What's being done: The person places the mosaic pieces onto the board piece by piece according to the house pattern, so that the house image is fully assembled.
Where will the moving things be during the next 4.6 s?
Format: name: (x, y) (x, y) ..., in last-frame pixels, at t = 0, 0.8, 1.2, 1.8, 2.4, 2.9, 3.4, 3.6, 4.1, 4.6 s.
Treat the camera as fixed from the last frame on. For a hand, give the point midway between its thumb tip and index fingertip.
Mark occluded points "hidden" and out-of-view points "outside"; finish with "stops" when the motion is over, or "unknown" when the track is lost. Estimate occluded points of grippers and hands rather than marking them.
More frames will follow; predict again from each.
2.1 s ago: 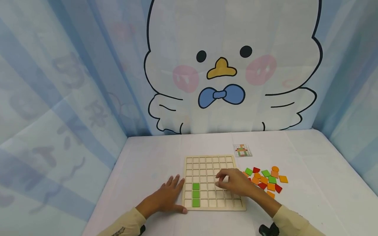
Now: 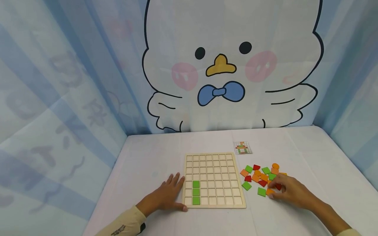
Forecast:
orange square tile: (270, 192) (270, 193) (270, 193) (269, 193) (269, 192) (270, 191) (258, 186) (253, 186) (241, 187) (230, 189)
right hand: (268, 192) (268, 194) (267, 194) (267, 194) (267, 193) (265, 189) (254, 185) (249, 184) (239, 187) (230, 189)

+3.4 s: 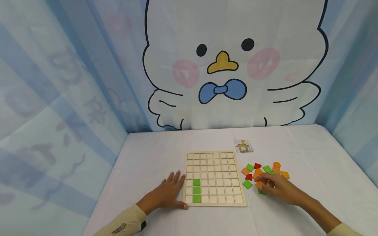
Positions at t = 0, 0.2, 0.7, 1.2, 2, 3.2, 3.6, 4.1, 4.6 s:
orange square tile: (259, 185) (254, 184) (241, 186) (231, 187) (214, 191) (205, 197) stops
right hand: (256, 184) (250, 183) (240, 186) (231, 187) (214, 191) (205, 197) stops

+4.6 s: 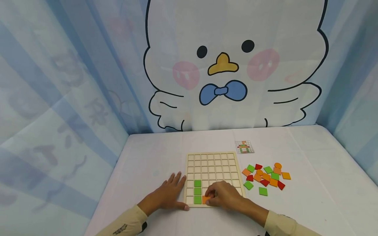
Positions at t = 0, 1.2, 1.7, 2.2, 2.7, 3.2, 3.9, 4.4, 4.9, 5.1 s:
orange square tile: (274, 183) (274, 183) (274, 183) (274, 183) (273, 182) (273, 182) (272, 178) (267, 177) (256, 180) (252, 182)
right hand: (206, 199) (220, 191) (242, 185) (264, 181) (271, 181) (271, 182) (269, 178) (263, 178) (253, 182) (250, 183)

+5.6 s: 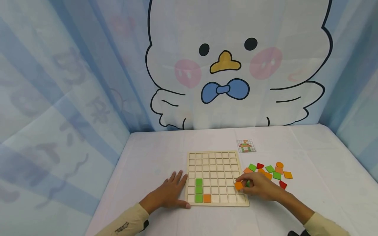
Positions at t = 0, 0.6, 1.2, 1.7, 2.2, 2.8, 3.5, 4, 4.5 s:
orange square tile: (239, 186) (224, 192) (217, 196) stops
right hand: (238, 186) (224, 192) (216, 197) (215, 198) (215, 199) (216, 199) (231, 195) (255, 188) (260, 189)

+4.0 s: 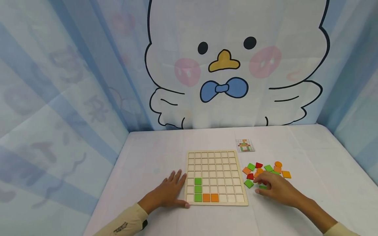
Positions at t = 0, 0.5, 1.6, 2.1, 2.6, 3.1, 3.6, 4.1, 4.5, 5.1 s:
green square tile: (263, 187) (264, 188) (263, 189) (260, 187) (247, 188) (236, 189) (228, 193) (224, 195) stops
right hand: (254, 187) (259, 188) (259, 188) (256, 186) (246, 189) (236, 190) (228, 194) (224, 195) stops

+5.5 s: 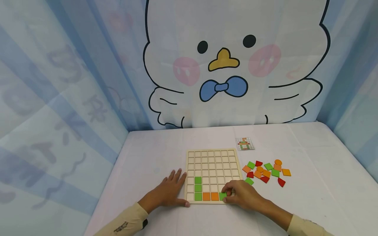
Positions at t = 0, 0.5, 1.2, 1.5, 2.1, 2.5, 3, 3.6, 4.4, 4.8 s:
green square tile: (249, 182) (249, 182) (249, 182) (249, 182) (248, 181) (249, 181) (249, 178) (241, 180) (227, 184) (223, 187)
right hand: (223, 196) (223, 196) (236, 184) (245, 181) (246, 181) (246, 181) (245, 178) (240, 180) (227, 184) (223, 187)

